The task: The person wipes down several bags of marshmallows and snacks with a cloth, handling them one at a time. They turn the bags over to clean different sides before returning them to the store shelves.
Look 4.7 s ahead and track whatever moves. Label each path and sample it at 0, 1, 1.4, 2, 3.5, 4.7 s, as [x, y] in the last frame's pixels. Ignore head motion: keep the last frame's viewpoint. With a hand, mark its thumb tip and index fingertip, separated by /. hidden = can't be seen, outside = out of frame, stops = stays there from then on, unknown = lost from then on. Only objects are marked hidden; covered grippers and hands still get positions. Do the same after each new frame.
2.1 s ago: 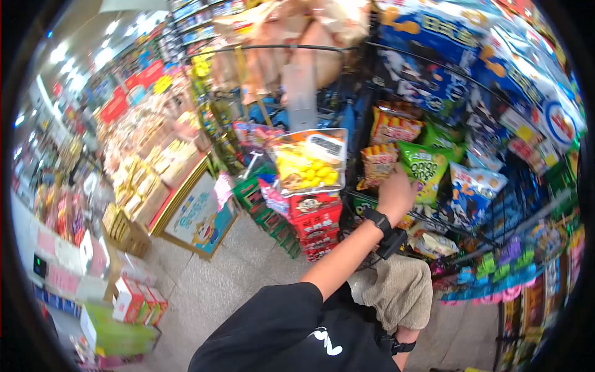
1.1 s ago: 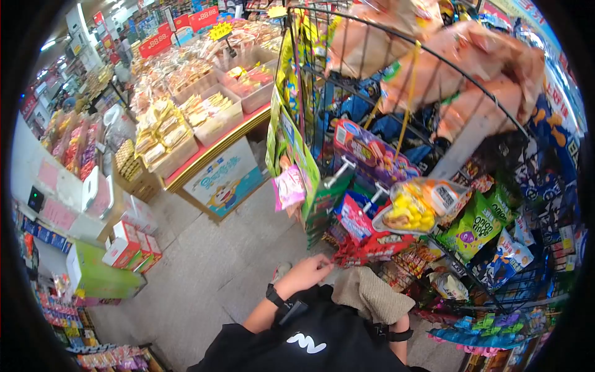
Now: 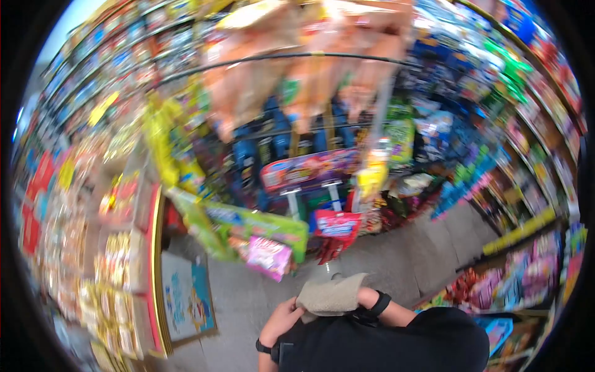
beige cloth: [330, 295] [441, 222] [471, 213] [494, 211] [528, 244] [527, 241]
left hand: [307, 307]/[307, 302] [443, 213]/[435, 212] [478, 195]/[474, 198] [496, 210]/[494, 214] [546, 235]/[547, 235] [545, 244]/[547, 236]
right hand: [320, 299]/[310, 299] [440, 217]/[435, 212] [474, 239]/[472, 239] [486, 212]/[495, 210] [529, 243]/[530, 246] [528, 243]/[529, 249]

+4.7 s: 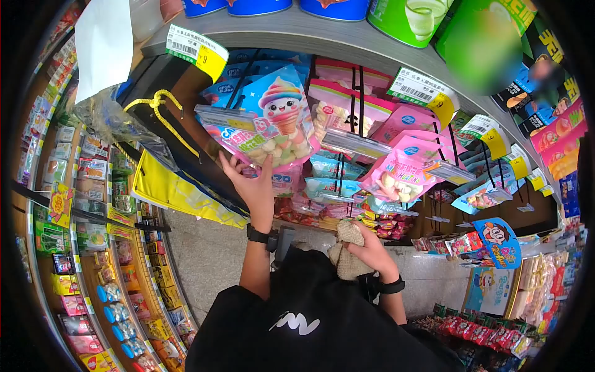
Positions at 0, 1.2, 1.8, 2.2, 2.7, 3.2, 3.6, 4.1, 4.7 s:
beige cloth: [350, 251] [338, 256] [335, 258] [331, 257] [330, 257] [332, 256] [341, 256] [352, 260] [349, 259]
blue and pink marshmallow bag with ice cream cartoon: [264, 123] [265, 139] [258, 146] [255, 149] [253, 149] [249, 139] [262, 129] stops
left hand: [273, 158]/[224, 152] [273, 162]/[263, 149] [263, 169]/[259, 156] [249, 175]/[246, 162] [248, 176]/[246, 165] [247, 171]/[245, 159] [274, 201]/[269, 199] [326, 153]/[331, 149] [320, 168]/[322, 164]
right hand: [346, 245]/[345, 223] [334, 249]/[334, 233] [331, 252]/[330, 234] [327, 251]/[327, 232] [327, 251]/[325, 234] [329, 249]/[327, 232] [336, 250]/[337, 230] [349, 253]/[351, 237] [344, 253]/[346, 235]

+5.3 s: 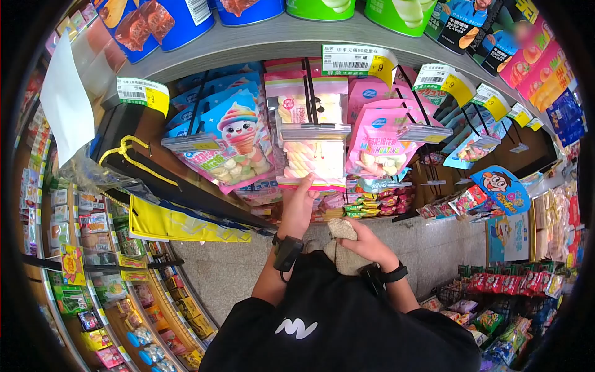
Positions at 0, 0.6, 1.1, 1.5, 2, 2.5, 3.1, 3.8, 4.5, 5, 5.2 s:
beige cloth: [346, 246] [359, 226] [357, 226] [358, 227] [355, 242] [353, 251] [351, 250] [364, 256] [364, 260] [366, 267] [361, 265]
pink-edged bag of twisted marshmallows: [310, 133] [306, 139] [309, 156] [313, 158] [314, 171] [311, 193] [315, 215] [337, 220] [335, 230] [337, 244] [337, 247]
left hand: [312, 176]/[307, 167] [288, 186]/[290, 171] [297, 188]/[300, 184] [304, 194]/[305, 188] [303, 214]/[303, 207] [301, 226]/[298, 215] [300, 229]/[298, 217] [316, 233]/[316, 222] [307, 234]/[306, 223] [310, 246]/[304, 237] [312, 250]/[307, 240]
right hand: [339, 242]/[336, 223] [355, 204]/[350, 197] [344, 202]/[344, 192] [343, 200]/[343, 192] [341, 217]/[342, 211] [337, 232]/[335, 224] [337, 232]/[338, 223] [350, 237]/[349, 232] [347, 242]/[344, 235] [351, 248]/[350, 239] [347, 247]/[346, 239]

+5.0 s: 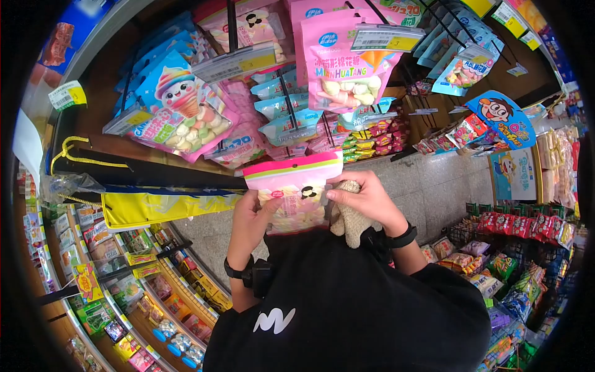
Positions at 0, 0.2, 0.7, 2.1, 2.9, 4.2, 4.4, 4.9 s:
beige cloth: [350, 216] [344, 214] [342, 212] [333, 227] [332, 223] [311, 206] [295, 218] [278, 241]
pink-edged bag of twisted marshmallows: [295, 193] [296, 197] [293, 200] [255, 192] [251, 196] [263, 152] [249, 158] [240, 170]
left hand: [280, 200]/[274, 190] [283, 204]/[277, 193] [280, 207]/[276, 198] [227, 192]/[232, 180] [214, 198]/[226, 188] [228, 228]/[245, 199] [261, 235]/[262, 197] [244, 219]/[245, 207]
right hand: [328, 195]/[326, 185] [324, 194]/[321, 185] [322, 192]/[318, 180] [307, 214]/[306, 208] [306, 225]/[297, 210] [306, 156]/[298, 153] [292, 166]/[293, 175] [259, 211]/[251, 196]

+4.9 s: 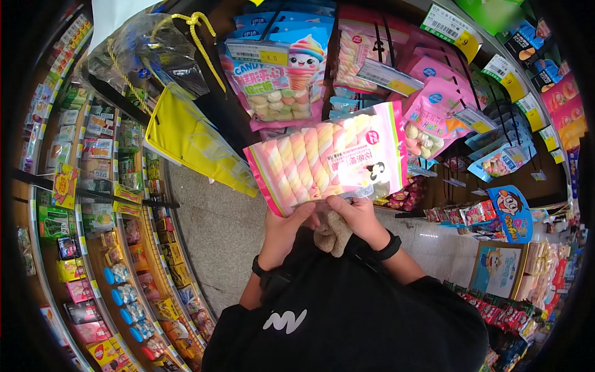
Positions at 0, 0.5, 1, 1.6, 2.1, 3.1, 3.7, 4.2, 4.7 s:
beige cloth: [333, 233] [342, 234] [343, 232] [353, 230] [359, 233] [387, 245] [391, 243] hidden hidden
pink-edged bag of twisted marshmallows: [327, 158] [336, 165] [341, 160] [334, 161] [340, 163] [377, 179] [373, 188] hidden hidden
left hand: [309, 202]/[309, 192] [313, 207]/[313, 194] [319, 202]/[315, 187] [310, 202]/[304, 188] [318, 206]/[310, 190] [319, 202]/[294, 160] [355, 208]/[350, 190] unknown
right hand: [329, 200]/[326, 185] [338, 205]/[336, 185] [349, 195]/[349, 175] [386, 184]/[380, 163] [374, 190]/[379, 166] [380, 215]/[381, 186] [378, 218]/[375, 196] unknown

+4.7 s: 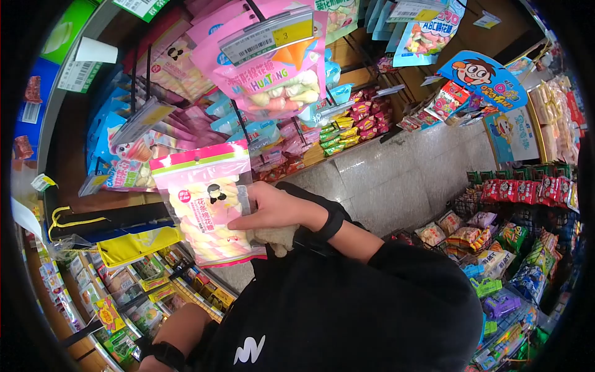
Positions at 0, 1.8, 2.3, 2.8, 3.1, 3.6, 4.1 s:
beige cloth: hidden [435, 224] [440, 222] [444, 220] [445, 220] [453, 225] [443, 235]
pink-edged bag of twisted marshmallows: hidden [417, 165] [422, 166] [426, 166] [427, 166] [426, 175] [416, 168]

